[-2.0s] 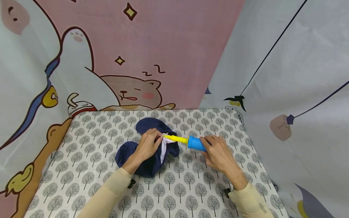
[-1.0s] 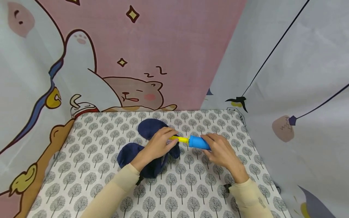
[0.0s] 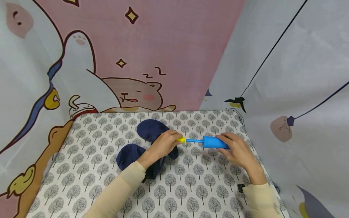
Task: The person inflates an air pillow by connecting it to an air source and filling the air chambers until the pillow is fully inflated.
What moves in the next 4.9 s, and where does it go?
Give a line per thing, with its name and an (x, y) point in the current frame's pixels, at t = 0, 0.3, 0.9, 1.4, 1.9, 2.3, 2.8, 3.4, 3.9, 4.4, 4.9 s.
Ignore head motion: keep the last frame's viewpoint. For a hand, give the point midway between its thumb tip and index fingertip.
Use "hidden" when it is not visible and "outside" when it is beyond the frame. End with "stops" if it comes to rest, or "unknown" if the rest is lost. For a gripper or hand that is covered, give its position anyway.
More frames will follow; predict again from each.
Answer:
blue and yellow hand air pump: (208, 142) (219, 140) (210, 139) (202, 139) (195, 137) (206, 138) (216, 137) (200, 136) (195, 137) (214, 138) (214, 138)
right hand: (220, 144) (233, 142) (223, 139) (213, 139) (205, 139) (218, 138) (228, 137) (212, 135) (208, 137) (229, 139) (229, 139)

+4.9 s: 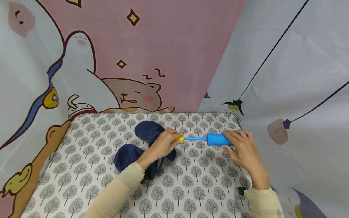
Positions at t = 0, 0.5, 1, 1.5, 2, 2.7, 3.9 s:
blue and yellow hand air pump: (212, 139) (200, 138) (194, 140) (211, 141) (212, 141) (196, 139) (205, 141)
right hand: (226, 140) (212, 138) (206, 140) (225, 141) (226, 142) (208, 140) (218, 143)

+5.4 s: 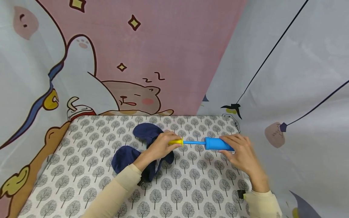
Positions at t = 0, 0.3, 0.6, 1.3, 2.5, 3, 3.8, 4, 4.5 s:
blue and yellow hand air pump: (210, 144) (203, 143) (196, 142) (201, 143) (206, 144) (194, 144) (204, 145) (210, 145) (215, 146)
right hand: (224, 145) (215, 144) (208, 142) (213, 144) (219, 145) (206, 145) (217, 146) (224, 146) (229, 148)

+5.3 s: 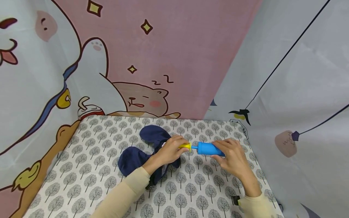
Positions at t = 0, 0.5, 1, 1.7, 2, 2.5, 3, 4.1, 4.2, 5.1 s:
blue and yellow hand air pump: (203, 148) (202, 149) (218, 150) (221, 151) (214, 150) (205, 150) (199, 151) (226, 151) (227, 151) (208, 149)
right hand: (216, 150) (215, 150) (233, 152) (234, 153) (228, 153) (218, 152) (210, 152) (242, 154) (243, 154) (221, 151)

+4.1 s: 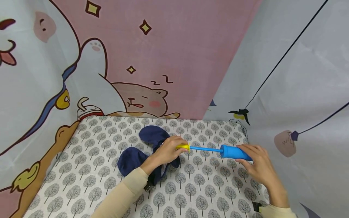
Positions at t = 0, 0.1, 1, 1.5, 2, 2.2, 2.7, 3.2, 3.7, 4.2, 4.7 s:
blue and yellow hand air pump: (226, 151) (226, 151) (208, 149) (199, 149) (210, 151) (216, 151) (226, 151) (218, 152) (210, 151) (203, 151) (202, 151)
right hand: (241, 154) (242, 154) (220, 151) (211, 150) (223, 152) (230, 153) (242, 154) (232, 154) (223, 152) (215, 152) (214, 153)

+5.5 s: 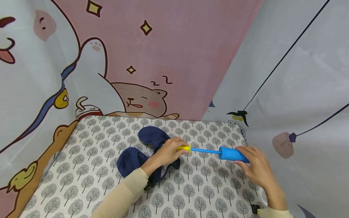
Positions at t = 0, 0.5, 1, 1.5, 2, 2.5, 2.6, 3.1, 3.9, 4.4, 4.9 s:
blue and yellow hand air pump: (224, 153) (223, 154) (214, 152) (207, 151) (201, 151) (205, 151) (208, 151) (223, 152) (218, 152) (211, 151) (204, 150)
right hand: (240, 157) (238, 157) (227, 153) (219, 153) (213, 152) (218, 153) (222, 154) (238, 155) (232, 154) (224, 152) (216, 151)

